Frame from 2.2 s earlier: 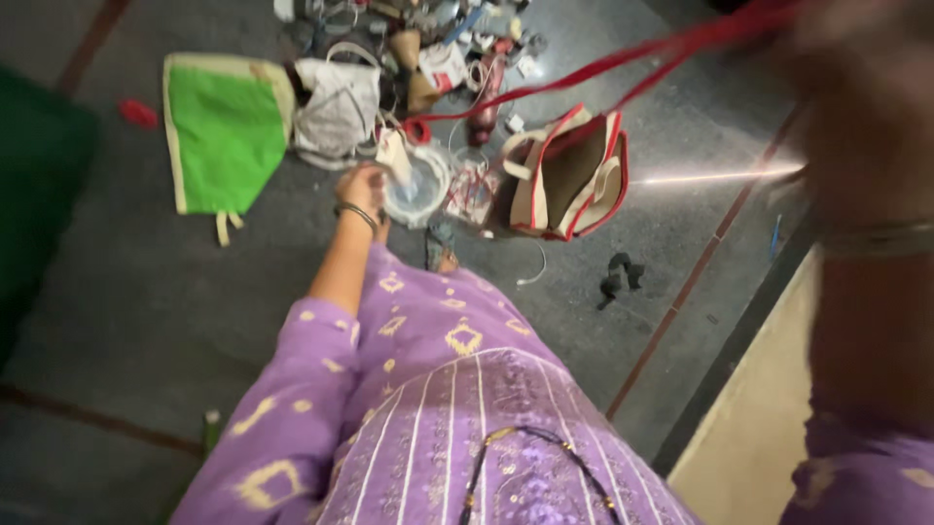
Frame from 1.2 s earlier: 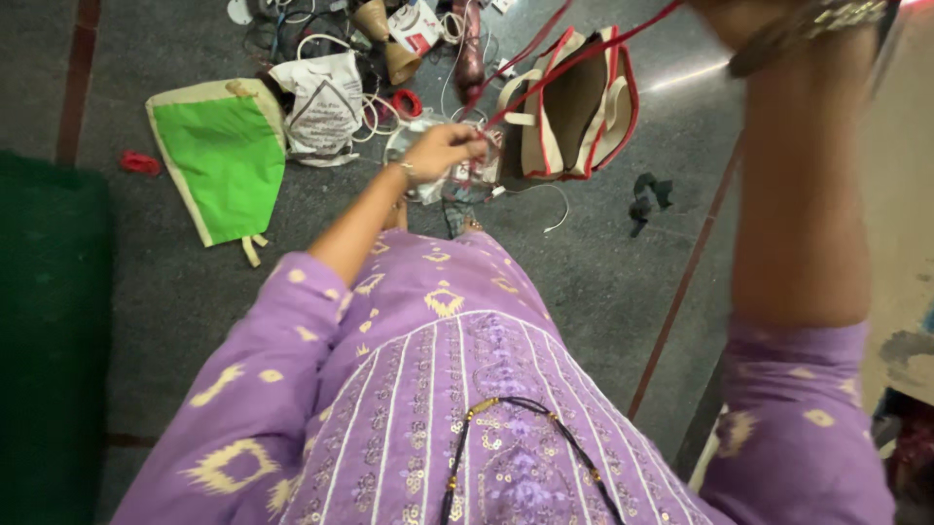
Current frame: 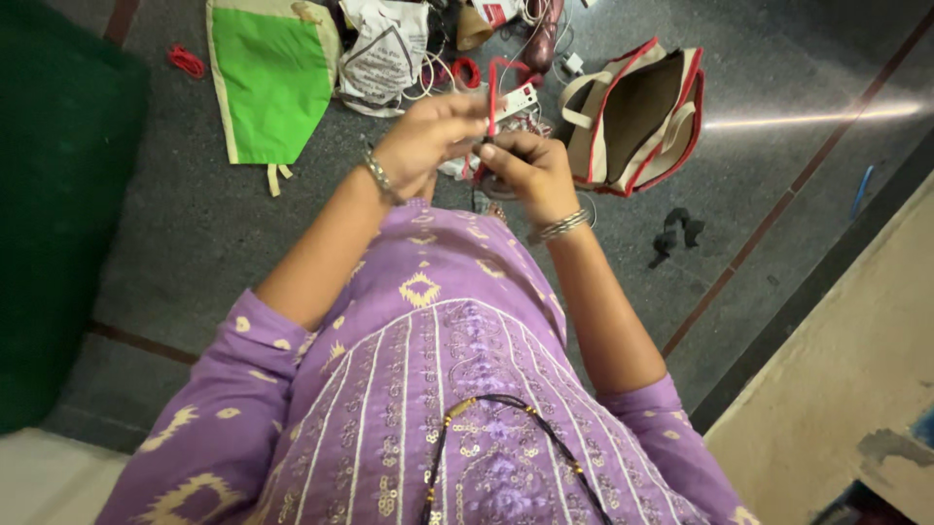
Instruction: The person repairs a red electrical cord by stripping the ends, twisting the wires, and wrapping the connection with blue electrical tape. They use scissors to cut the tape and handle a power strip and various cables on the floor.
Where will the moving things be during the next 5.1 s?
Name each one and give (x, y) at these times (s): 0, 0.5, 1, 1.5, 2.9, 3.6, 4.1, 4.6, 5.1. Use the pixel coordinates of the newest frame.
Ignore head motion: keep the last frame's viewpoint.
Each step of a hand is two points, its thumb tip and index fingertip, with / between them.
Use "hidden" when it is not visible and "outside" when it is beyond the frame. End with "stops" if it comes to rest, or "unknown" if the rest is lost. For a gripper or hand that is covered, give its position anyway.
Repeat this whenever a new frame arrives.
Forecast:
red electrical cord: (490, 120) (491, 107) (510, 98) (512, 103) (462, 61) (526, 96) (524, 96) (484, 115) (492, 170)
white power strip: (515, 102) (516, 94) (523, 79) (519, 76) (518, 99) (515, 69) (510, 80) (505, 90) (493, 96)
blue electrical tape roll: hidden hidden hidden hidden hidden (579, 131) (560, 147) (538, 173) (510, 202)
left hand: (479, 121)/(498, 101) (484, 110)/(491, 98) (502, 104)/(504, 94) (522, 117)/(516, 119) (448, 69)/(470, 78) (554, 142)/(554, 81) (535, 144)/(547, 93) (507, 164)/(509, 122) (488, 196)/(482, 197)
right hand: (490, 150)/(482, 152) (498, 159)/(504, 143) (540, 139)/(541, 138) (544, 134)/(550, 126) (682, 156)/(683, 142) (620, 122)/(624, 114) (594, 148)/(599, 136) (531, 176)/(529, 156) (499, 214)/(500, 190)

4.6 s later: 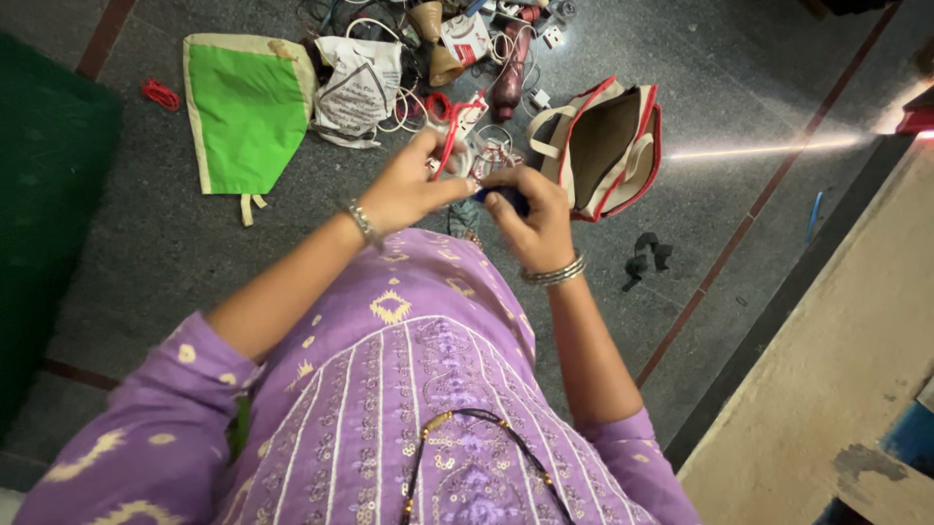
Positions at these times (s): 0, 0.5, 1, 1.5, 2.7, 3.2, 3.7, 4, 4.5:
red electrical cord: (448, 143) (458, 195) (442, 192) (470, 158) (556, 167) (646, 239) (631, 210) (679, 212) (658, 214)
white power strip: (467, 120) (456, 125) (456, 131) (460, 117) (528, 107) (583, 173) (552, 214) (573, 223) (611, 239)
blue electrical tape roll: (501, 197) (476, 226) (467, 208) (481, 208) (550, 195) (649, 282) (687, 249) (685, 247) (664, 251)
left hand: (471, 189)/(472, 149) (455, 220)/(449, 222) (452, 211)/(440, 201) (445, 179)/(465, 160) (552, 190)/(543, 173) (641, 248)/(617, 250) (655, 199)/(638, 210) (677, 207)/(648, 217) (652, 211)/(650, 211)
right hand: (492, 199)/(491, 180) (465, 237)/(466, 214) (455, 219)/(456, 205) (500, 183)/(488, 182) (554, 191)/(546, 187) (651, 256)/(655, 262) (683, 234)/(678, 236) (671, 250)/(696, 232) (648, 249)/(675, 227)

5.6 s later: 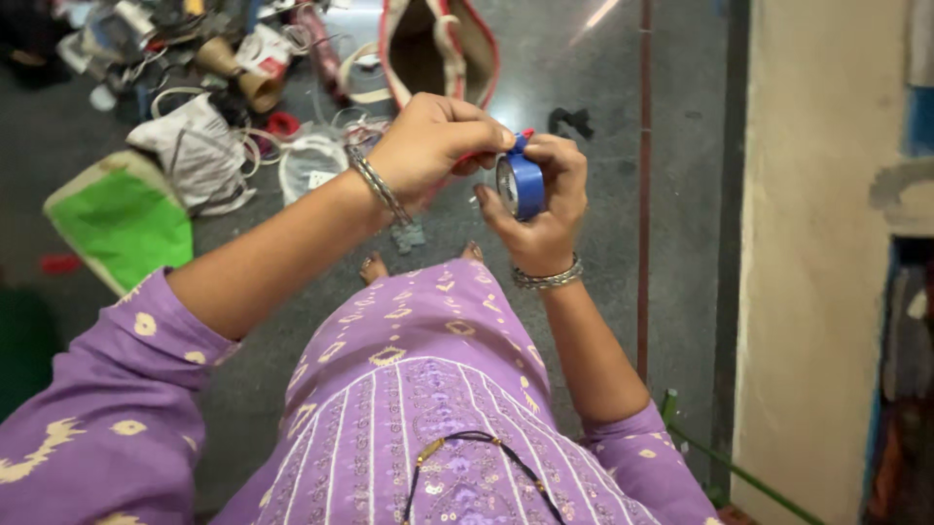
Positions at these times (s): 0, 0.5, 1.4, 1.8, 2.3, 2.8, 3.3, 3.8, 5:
red electrical cord: (522, 137) (721, 220) outside outside outside outside outside outside (928, 38)
white power strip: hidden hidden (765, 143) (743, 126) (753, 111) (791, 110) (755, 112) (785, 106) (761, 106)
blue electrical tape roll: (520, 185) (801, 211) outside outside outside outside outside outside outside
left hand: (505, 137)/(505, 147) (837, 174)/(817, 184) outside outside outside outside outside outside outside
right hand: (479, 189)/(532, 150) (767, 234)/(837, 199) outside outside outside outside outside outside outside

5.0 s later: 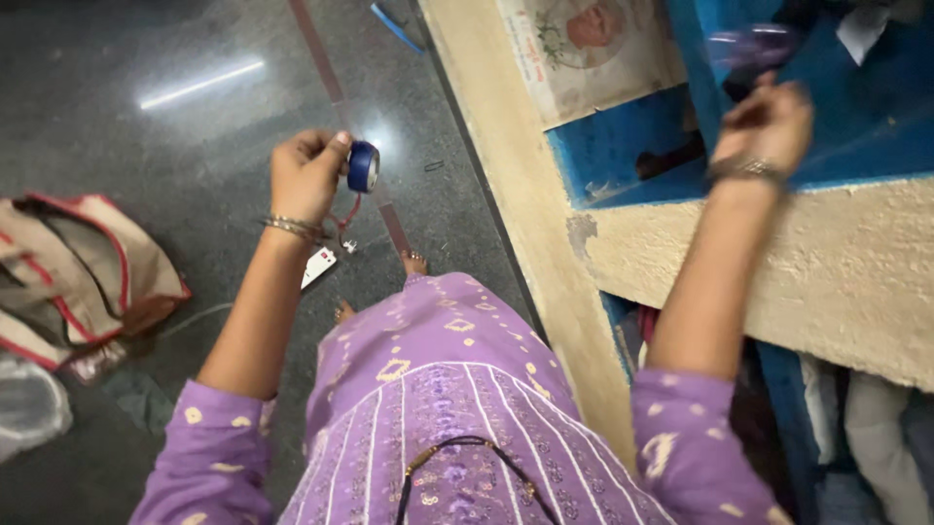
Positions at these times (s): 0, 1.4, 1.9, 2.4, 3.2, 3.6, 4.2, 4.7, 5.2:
red electrical cord: (347, 213) (305, 321) (281, 320) (188, 371) outside outside outside outside outside
white power strip: (317, 265) (286, 286) (286, 286) (212, 347) (221, 433) (183, 506) (51, 509) outside outside
blue electrical tape roll: (362, 166) (313, 331) (292, 326) (204, 374) outside outside outside outside outside
purple-handled scissors: (756, 47) (335, 211) (331, 202) (245, 339) outside outside outside outside outside
left hand: (344, 134)/(348, 147) (306, 342)/(307, 342) (281, 345)/(287, 342) (193, 399)/(199, 388) outside outside outside outside outside
right hand: (784, 87)/(783, 92) (353, 212)/(356, 207) (335, 209)/(342, 202) (254, 339)/(268, 349) (70, 513)/outside outside outside outside outside

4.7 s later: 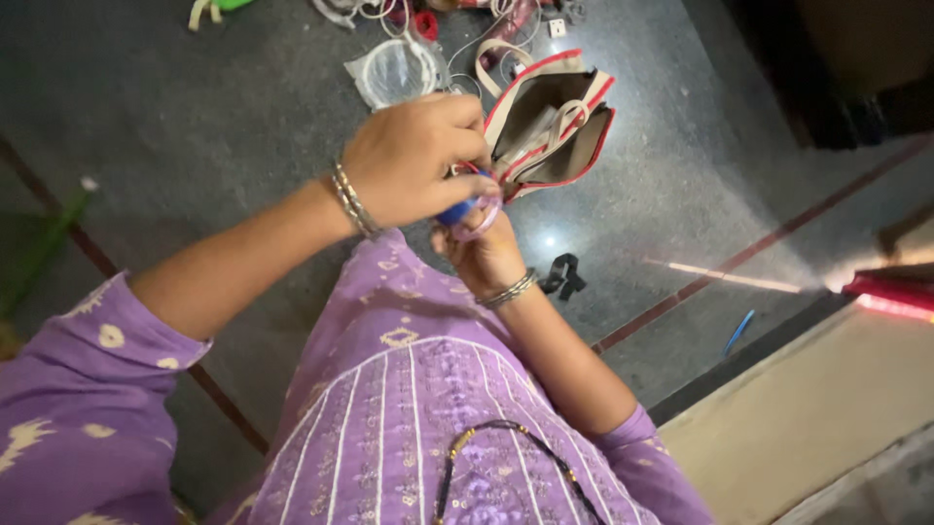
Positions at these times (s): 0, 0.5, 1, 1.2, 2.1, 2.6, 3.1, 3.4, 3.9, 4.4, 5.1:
red electrical cord: (455, 172) (380, 90) (318, 12) (336, 62) (359, 70) (348, 75) (362, 78) (361, 52) (339, 46) (334, 38) (294, 36)
white power strip: (442, 225) (396, 181) (393, 171) (405, 169) (393, 176) (389, 175) (400, 165) (399, 169) (392, 172) (388, 164) (380, 167)
blue electrical tape roll: (464, 201) (372, 50) (389, 2) (384, 40) (372, 22) (362, 27) (370, 30) (368, 3) (362, 7) outside outside
purple-handled scissors: (489, 197) outside outside outside (456, 136) (428, 142) (431, 139) (439, 121) outside outside (418, 48)
left hand: (491, 191)/(477, 168) (362, 88)/(353, 41) (353, 47)/(331, 10) (362, 75)/(368, 57) (343, 33)/(332, 69) (332, 25)/(307, 74) (348, 58)/(351, 76) (336, 29)/(349, 50) (351, 53)/(370, 33) outside/(337, 33) outside
right hand: (457, 218)/(451, 196) (427, 43)/(409, 35) (417, 2)/outside (404, 14)/outside (461, 197)/(502, 179) (449, 186)/(465, 200) (449, 197)/(471, 195) (452, 179)/(494, 169) (373, 45)/(403, 0) (389, 15)/outside (440, 116)/(483, 90)

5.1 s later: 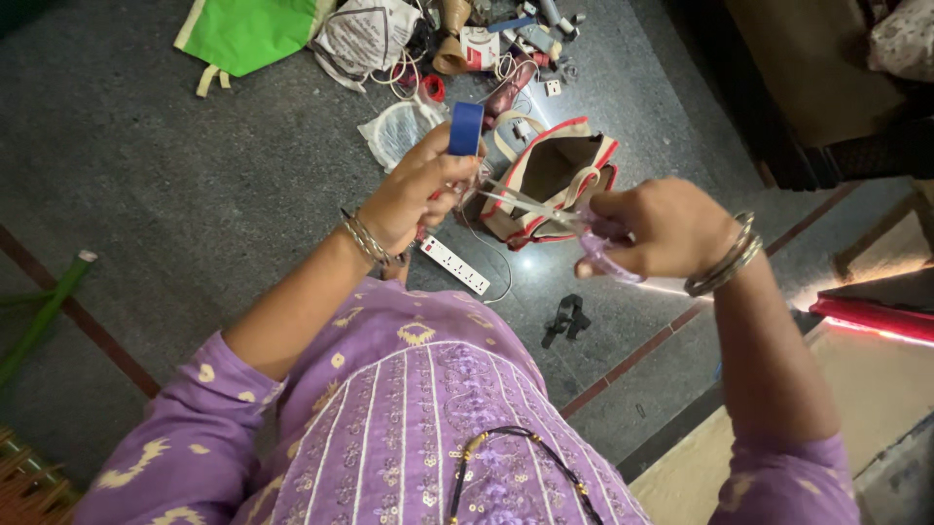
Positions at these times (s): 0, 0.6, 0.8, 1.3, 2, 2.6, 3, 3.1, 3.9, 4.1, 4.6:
red electrical cord: (438, 198) (460, 165) (457, 164) (461, 161) (459, 157) (453, 158) (424, 198) (419, 197) (480, 161) (436, 220) (421, 222)
white power strip: (454, 265) (464, 263) (466, 268) (464, 275) (467, 266) (460, 264) (456, 264) (457, 258) (473, 245) (468, 249) (462, 243)
blue electrical tape roll: (467, 130) (459, 117) (453, 97) (443, 96) (445, 95) (455, 100) (432, 86) (428, 83) (485, 197) (503, 208) (492, 192)
purple-handled scissors: (572, 223) (571, 182) (566, 167) (565, 152) (559, 150) (553, 150) (558, 145) (593, 132) (507, 214) (541, 217) (511, 196)
left hand: (470, 162)/(481, 153) (450, 131)/(486, 128) (457, 121)/(481, 104) (447, 122)/(475, 92) (443, 116)/(477, 94) (452, 115)/(484, 101) (435, 107)/(468, 84) (432, 115)/(459, 85) (468, 229)/(471, 158) (466, 197)/(473, 181) (406, 210)/(417, 193)
right hand: (577, 268)/(600, 235) (589, 220)/(591, 180) (595, 202)/(586, 168) (596, 203)/(590, 188) (582, 191)/(584, 168) (574, 182)/(567, 154) (582, 170)/(583, 152) (579, 154)/(576, 147) (478, 221)/(487, 202) (500, 224)/(505, 215) (487, 200)/(496, 202)

